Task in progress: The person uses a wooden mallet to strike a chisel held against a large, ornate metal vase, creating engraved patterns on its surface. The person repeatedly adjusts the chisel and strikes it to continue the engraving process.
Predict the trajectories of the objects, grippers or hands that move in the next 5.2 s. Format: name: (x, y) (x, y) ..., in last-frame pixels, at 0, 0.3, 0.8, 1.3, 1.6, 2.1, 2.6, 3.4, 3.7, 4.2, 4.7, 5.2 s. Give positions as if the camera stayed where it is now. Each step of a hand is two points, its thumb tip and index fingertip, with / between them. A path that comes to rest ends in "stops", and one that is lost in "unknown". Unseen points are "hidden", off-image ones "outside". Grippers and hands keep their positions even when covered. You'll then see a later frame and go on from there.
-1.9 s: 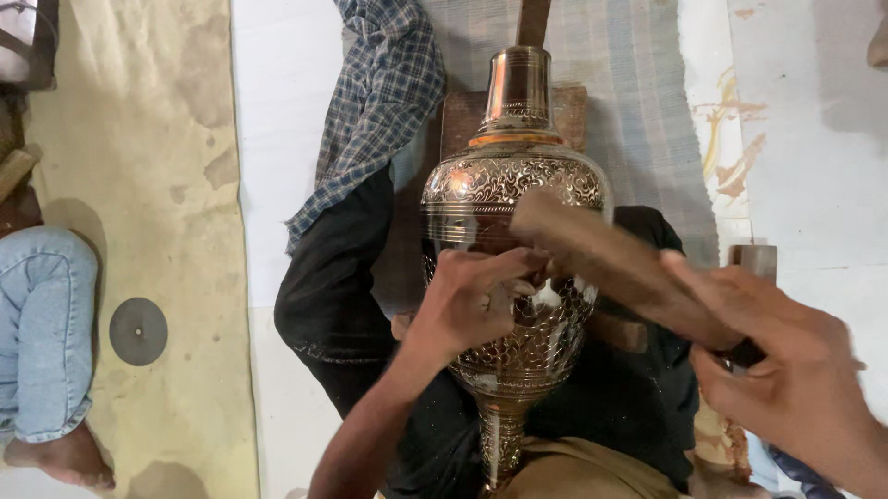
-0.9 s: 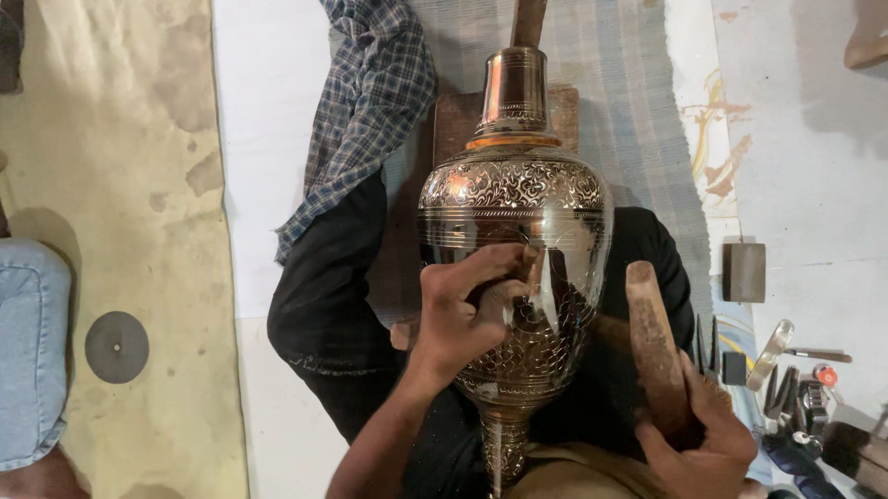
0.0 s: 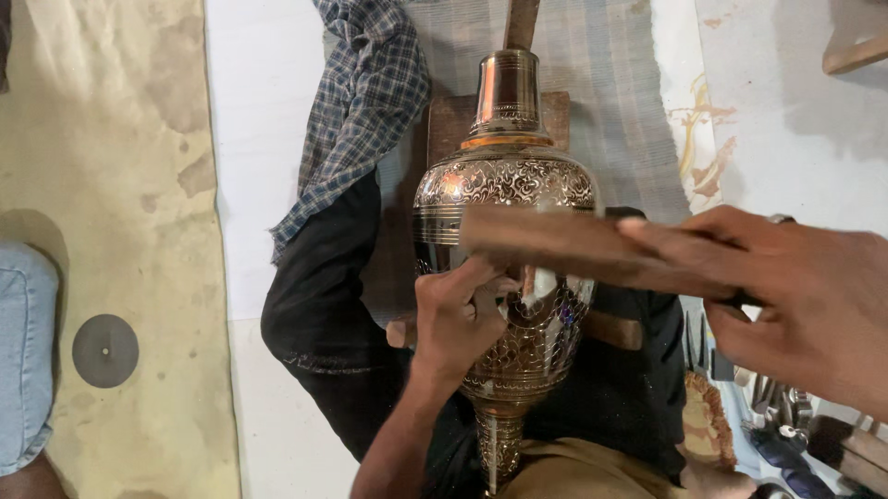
wooden mallet stick: (624, 254) (574, 230) (616, 225) (639, 246) (603, 239) (713, 334) (681, 389) (605, 270) (597, 238) (592, 251) (570, 256) (637, 261)
small metal chisel: (505, 274) (494, 271) (477, 292) (498, 282) (511, 276) (554, 291) (559, 299) (493, 289) (486, 286) (476, 299) (473, 318) (508, 317)
left hand: (486, 274)/(509, 258) (478, 278)/(490, 267) (476, 287)/(472, 265) (481, 288)/(479, 257) (485, 286)/(503, 262) (512, 300)/(556, 279) (533, 286)/(575, 282) (474, 288)/(494, 275) (476, 296)/(487, 273) (479, 298)/(471, 285) (474, 304)/(472, 296) (479, 298)/(491, 291)
right hand: (705, 300)/(645, 206) (673, 289)/(581, 205) (640, 290)/(506, 219) (664, 285)/(559, 219) (693, 297)/(599, 212) (710, 392)/(713, 305) (674, 407)/(701, 341) (687, 316)/(620, 244) (661, 287)/(570, 215) (633, 293)/(538, 228) (612, 307)/(485, 251) (634, 304)/(544, 239)

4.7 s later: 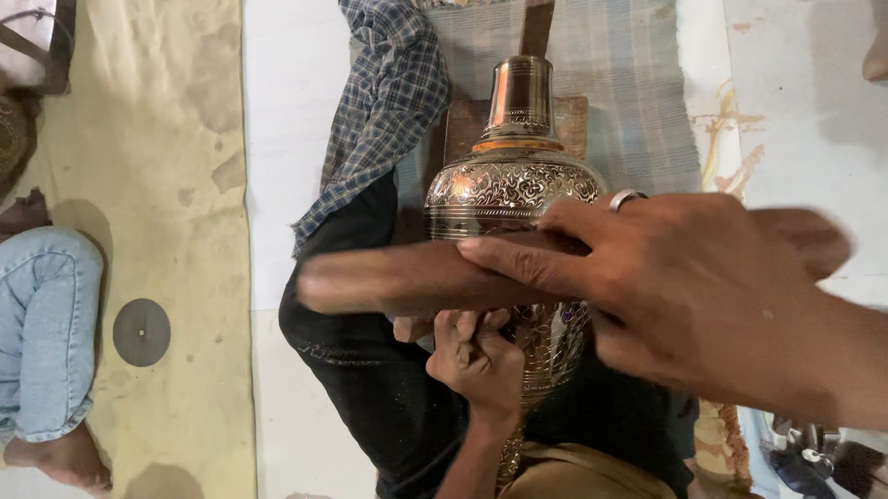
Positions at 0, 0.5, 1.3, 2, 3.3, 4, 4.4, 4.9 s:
wooden mallet stick: (576, 263) (646, 271) (677, 373) (662, 338) (684, 156) (693, 360) (653, 389) (710, 372)
small metal chisel: (480, 320) (514, 321) (571, 323) (477, 301) (446, 286) (584, 318) (580, 344) (574, 309)
left hand: (482, 306)/(480, 299) (487, 301)/(499, 294) (514, 323)/(583, 312) (493, 308)/(488, 294) (471, 295)/(451, 273) (541, 295)/(599, 308) (546, 322)/(584, 326) (516, 307)/(573, 291)
right hand: (616, 315)/(492, 254) (642, 314)/(553, 245) (669, 428)/(680, 373) (636, 397)/(673, 337) (679, 282)/(683, 227) (627, 422)/(645, 412) (626, 415)/(648, 408) (646, 415)/(664, 404)

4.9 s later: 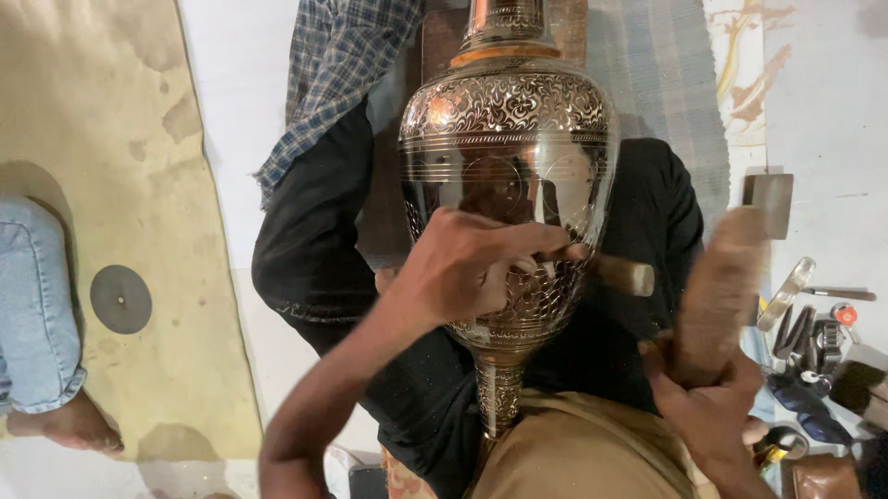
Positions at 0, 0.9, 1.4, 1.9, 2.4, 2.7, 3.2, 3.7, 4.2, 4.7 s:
wooden mallet stick: (719, 302) (601, 229) (626, 197) (645, 303) (717, 352) (641, 321) (710, 335) (638, 257) (571, 218) (611, 230)
small metal chisel: (569, 252) (551, 244) (542, 239) (570, 276) (589, 270) (585, 275) (585, 281) (570, 244) (499, 255) hidden
left hand: (503, 254)/(567, 232) (475, 256)/(482, 259) (488, 251)/(527, 230) (509, 262)/(596, 264) (517, 256)/(608, 256) (516, 249)/(601, 258) (525, 247)/(617, 259) (495, 267)/(547, 235) (487, 253)/(492, 235) (493, 266)/(513, 259)
right hand: (649, 350)/(668, 338) (669, 272)/(654, 209) (676, 296)/(679, 250) (640, 363)/(666, 348) (628, 366)/(643, 367) (609, 362)/(631, 344) (625, 345)/(644, 342) (677, 338)/(685, 303) (655, 289)/(645, 236) (663, 268)/(650, 216)

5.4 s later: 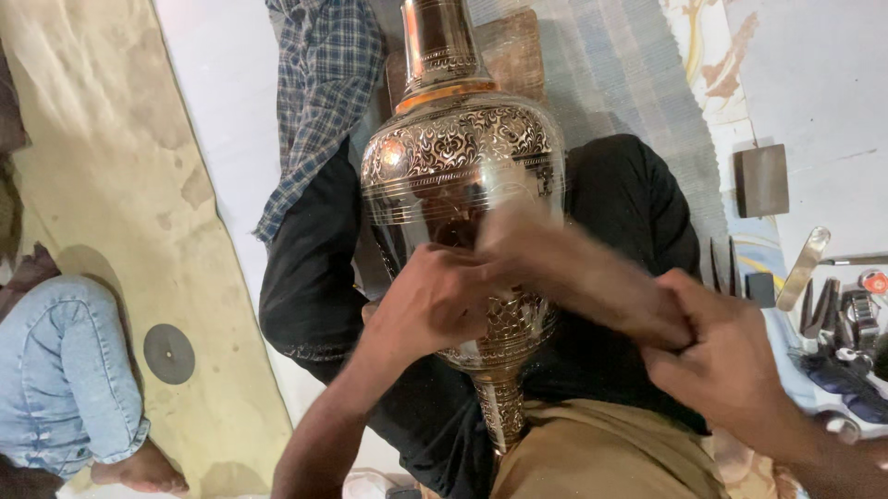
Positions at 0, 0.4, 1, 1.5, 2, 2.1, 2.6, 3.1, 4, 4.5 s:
wooden mallet stick: (590, 277) (601, 318) (629, 293) (663, 316) (586, 218) (550, 242) (479, 238) (535, 259) (590, 271) (597, 289)
small metal chisel: hidden (524, 295) (554, 286) (554, 291) (512, 259) (484, 278) (454, 288) (476, 283) (516, 273) (520, 263)
left hand: (476, 307)/(514, 284) (476, 306)/(548, 294) (490, 278)/(566, 266) (491, 282)/(551, 265) (466, 293)/(496, 252) (466, 292)/(484, 248) (456, 284)/(439, 271) (467, 295)/(470, 287) (483, 301)/(510, 275) (482, 271)/(522, 253)
right hand: (645, 339)/(652, 298) (616, 359)/(634, 339) (601, 352)/(617, 336) (622, 340)/(639, 333) (654, 299)/(651, 256) (653, 299)/(643, 256) (596, 281)/(569, 214) (616, 284)/(573, 227) (641, 336)/(640, 294) (625, 352)/(642, 323)

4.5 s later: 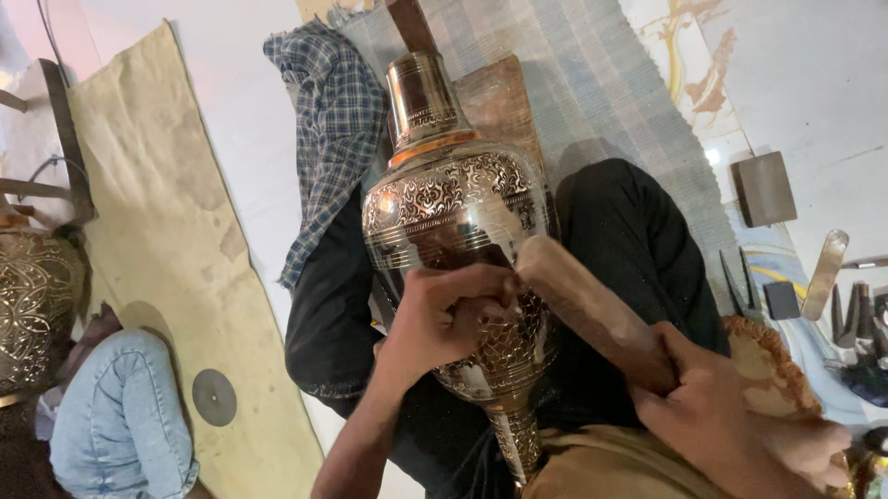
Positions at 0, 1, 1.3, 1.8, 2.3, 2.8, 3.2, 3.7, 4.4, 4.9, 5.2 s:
wooden mallet stick: (599, 316) (631, 327) (592, 289) (523, 264) (466, 294) (545, 280) (541, 273) (595, 259) (619, 339) (566, 265) (513, 250)
small metal chisel: (508, 298) (536, 309) (506, 294) (469, 308) (451, 348) (457, 345) (461, 342) (500, 278) (526, 304) (488, 292) (465, 302)
left hand: (473, 306)/(508, 288) (479, 320)/(542, 293) (471, 309)/(519, 272) (462, 318)/(474, 294) (449, 317)/(437, 302) (460, 313)/(461, 305) (465, 310)/(482, 282) (464, 312)/(493, 262) (474, 294)/(541, 294) (460, 311)/(489, 273) (455, 311)/(462, 279)
right hand: (632, 380)/(647, 349) (630, 371)/(649, 358) (644, 351)/(649, 319) (626, 312)/(624, 278) (581, 317)/(546, 255) (572, 323)/(503, 222) (591, 308)/(594, 261) (639, 339)/(644, 303) (634, 378)/(653, 361) (644, 322)/(638, 261) (641, 301)/(620, 251)

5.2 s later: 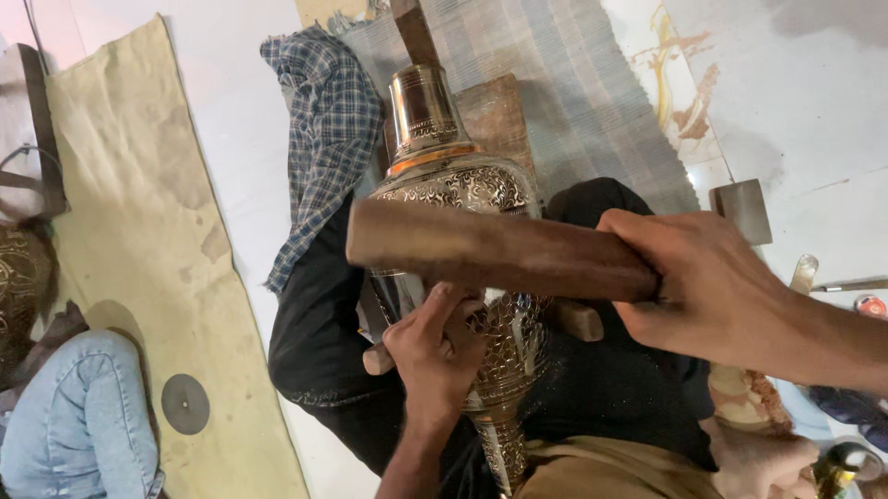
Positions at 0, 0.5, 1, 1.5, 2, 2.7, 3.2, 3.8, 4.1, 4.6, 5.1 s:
wooden mallet stick: (513, 252) (565, 264) (498, 281) (533, 265) (524, 245) (544, 228) (504, 270) (469, 256) (564, 261) (605, 210) (547, 252)
small metal chisel: (465, 302) (448, 343) (441, 348) (455, 314) (470, 281) (476, 277) (445, 343) (459, 303) (487, 283) (474, 282) (453, 321)
left hand: (454, 311)/(462, 279) (440, 314)/(436, 296) (444, 318)/(427, 298) (456, 310)/(460, 294) (451, 302)/(460, 269) (452, 302)/(472, 276) (445, 316)/(437, 298) (450, 311)/(457, 283) (457, 300)/(483, 278) (454, 300)/(471, 267) (437, 318)/(439, 284)
right hand: (637, 305)/(618, 256) (606, 300)/(604, 254) (580, 309)/(556, 252) (578, 294)/(558, 247) (606, 300)/(602, 257) (638, 299)/(642, 266) (573, 286)/(546, 238) (604, 301)/(584, 246) (637, 319)/(638, 283) (628, 307)/(641, 287) (616, 273)/(599, 255)

